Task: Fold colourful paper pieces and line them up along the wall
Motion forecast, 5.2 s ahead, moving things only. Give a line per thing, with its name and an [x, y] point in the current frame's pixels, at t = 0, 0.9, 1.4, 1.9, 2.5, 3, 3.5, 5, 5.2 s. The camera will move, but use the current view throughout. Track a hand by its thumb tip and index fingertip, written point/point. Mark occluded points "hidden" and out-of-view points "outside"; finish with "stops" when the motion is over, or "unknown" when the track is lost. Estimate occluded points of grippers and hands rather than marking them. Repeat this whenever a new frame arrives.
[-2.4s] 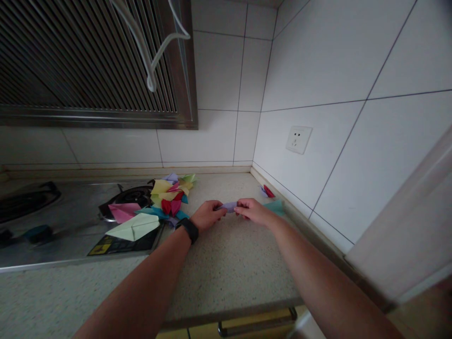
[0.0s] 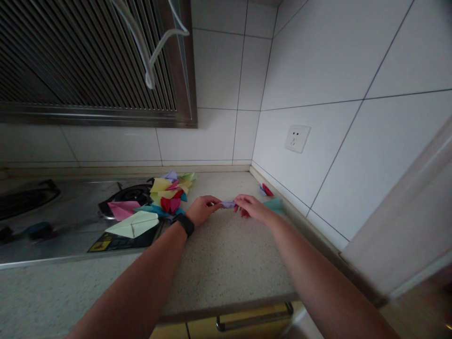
small lavender folded paper: [228, 203] [227, 201] [247, 168] [249, 180] [251, 180] stops
left hand: [222, 205]/[223, 206] [219, 207]/[221, 207] [220, 206]/[223, 206] [221, 206]/[224, 207] [221, 206]/[224, 210] [221, 206]/[224, 209] [217, 211]/[217, 216] [211, 209]/[211, 204] [198, 204]/[189, 198]
right hand: [235, 202]/[234, 207] [234, 209]/[235, 200] [249, 172]/[253, 170] [253, 183]/[252, 180] [253, 186]/[251, 183] [254, 170]/[248, 170] [214, 204]/[210, 210] [225, 208]/[221, 212] [224, 209]/[218, 213]

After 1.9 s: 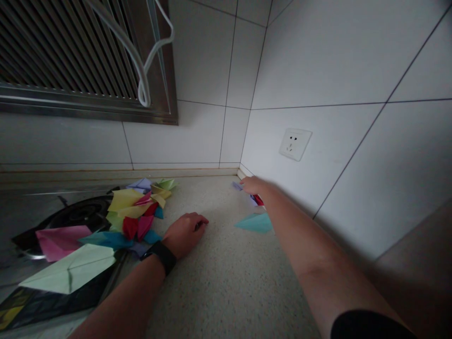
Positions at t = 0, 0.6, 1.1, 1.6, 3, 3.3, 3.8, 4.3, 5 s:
small yellow folded paper: [160, 198] [160, 198] [160, 198] [160, 198] [160, 198] [160, 198] [160, 198] [186, 208] [194, 211]
left hand: [206, 224]/[209, 224] [206, 225]/[209, 228] [205, 225]/[210, 227] [201, 230]/[201, 235] [193, 229]/[193, 221] [177, 222]/[165, 213] [179, 224]/[171, 218] [186, 231]/[190, 225] [181, 225]/[179, 219]
right hand: [242, 190]/[240, 186] [241, 192]/[239, 189] [244, 176]/[237, 176] [197, 226]/[192, 236] [211, 225]/[206, 231] [210, 227]/[203, 232] [209, 228]/[201, 234] [210, 228]/[202, 234] [198, 231]/[193, 223]

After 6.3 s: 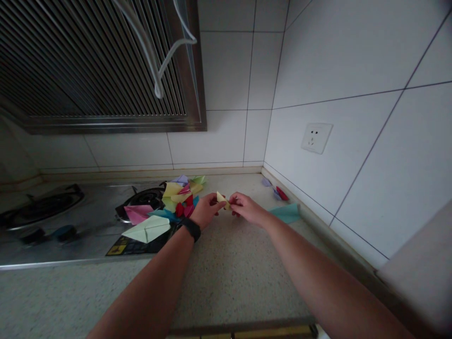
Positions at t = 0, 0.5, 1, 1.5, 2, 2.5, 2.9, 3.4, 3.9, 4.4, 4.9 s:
small yellow folded paper: [222, 200] [226, 199] [227, 201] [227, 203] [226, 203] [226, 204] [226, 204] [225, 202] [231, 198] stops
left hand: [226, 202]/[225, 199] [226, 202]/[225, 196] [226, 202]/[228, 199] [227, 206]/[229, 202] [226, 207]/[226, 207] [226, 209]/[226, 209] [226, 210]/[225, 210] [228, 207]/[227, 208] [224, 198]/[228, 207] [225, 200]/[229, 210] [226, 200]/[229, 210]
right hand: [230, 207]/[231, 204] [231, 200]/[229, 202] [231, 200]/[229, 204] [229, 202]/[231, 206] [229, 203]/[229, 208] [231, 207]/[231, 209] [231, 208]/[233, 210] [233, 205]/[234, 207] [235, 197]/[235, 202] stops

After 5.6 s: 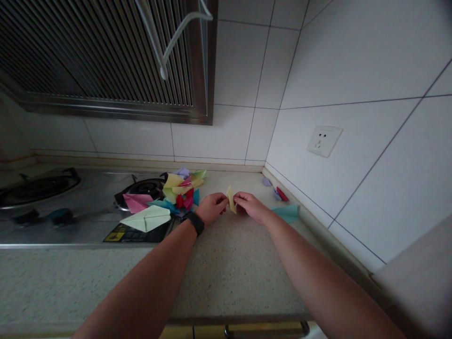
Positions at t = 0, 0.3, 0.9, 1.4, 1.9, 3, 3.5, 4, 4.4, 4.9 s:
small yellow folded paper: [231, 200] [223, 190] [228, 188] [225, 193] [227, 189] [227, 189] [233, 191] [271, 191] [273, 196] [272, 196]
left hand: [229, 200]/[229, 206] [223, 192]/[223, 198] [216, 188]/[217, 186] [216, 188]/[216, 188] [218, 190]/[216, 187] [218, 189]/[217, 186] [217, 189]/[216, 188] [225, 200]/[227, 200] [227, 202]/[229, 203] [227, 203]/[229, 204]
right hand: [234, 199]/[233, 203] [234, 199]/[234, 205] [238, 198]/[237, 199] [237, 199]/[237, 199] [240, 195]/[238, 196] [241, 194]/[241, 192] [246, 195]/[246, 196] [279, 194]/[280, 195] [278, 201]/[282, 201] [278, 201]/[278, 203]

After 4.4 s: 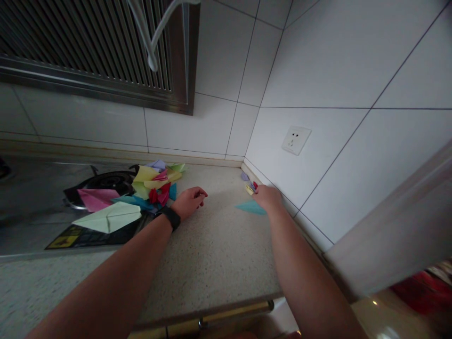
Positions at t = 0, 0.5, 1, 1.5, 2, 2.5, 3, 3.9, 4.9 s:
left hand: [205, 196]/[207, 197] [205, 197]/[207, 199] [206, 198]/[207, 200] [207, 198]/[208, 199] [207, 198]/[208, 200] [207, 198]/[208, 200] [207, 199]/[209, 201] [208, 202]/[211, 204] [145, 183]/[145, 178]
right hand: [254, 195]/[258, 195] [254, 195]/[254, 196] [251, 198]/[252, 200] [248, 196]/[252, 198] [248, 196]/[253, 199] [264, 181]/[261, 184] [226, 199]/[220, 199] [214, 212]/[209, 213] [214, 212]/[208, 212]

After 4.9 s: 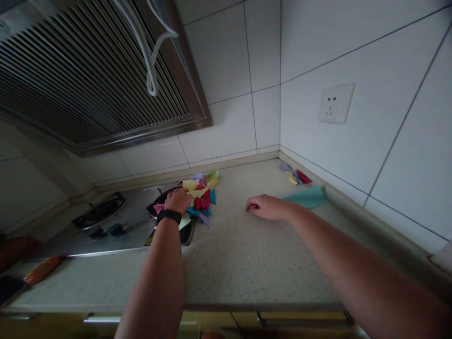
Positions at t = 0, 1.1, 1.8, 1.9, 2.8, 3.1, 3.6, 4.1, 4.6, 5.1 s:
large yellow paper plane: [192, 186] [192, 173] [231, 186] [235, 190] [239, 193] [239, 194] [238, 193] [239, 196] [233, 194] [234, 189]
left hand: [190, 195]/[190, 191] [190, 182]/[193, 175] [219, 186]/[218, 185] [221, 187]/[220, 186] stops
right hand: [252, 212]/[247, 212] [253, 211]/[247, 212] [259, 193]/[256, 197] [258, 192]/[255, 196] [251, 189]/[252, 196] [250, 189]/[252, 197] [252, 192]/[251, 193] [255, 196]/[253, 195] [249, 201]/[248, 196] [252, 204]/[247, 195]

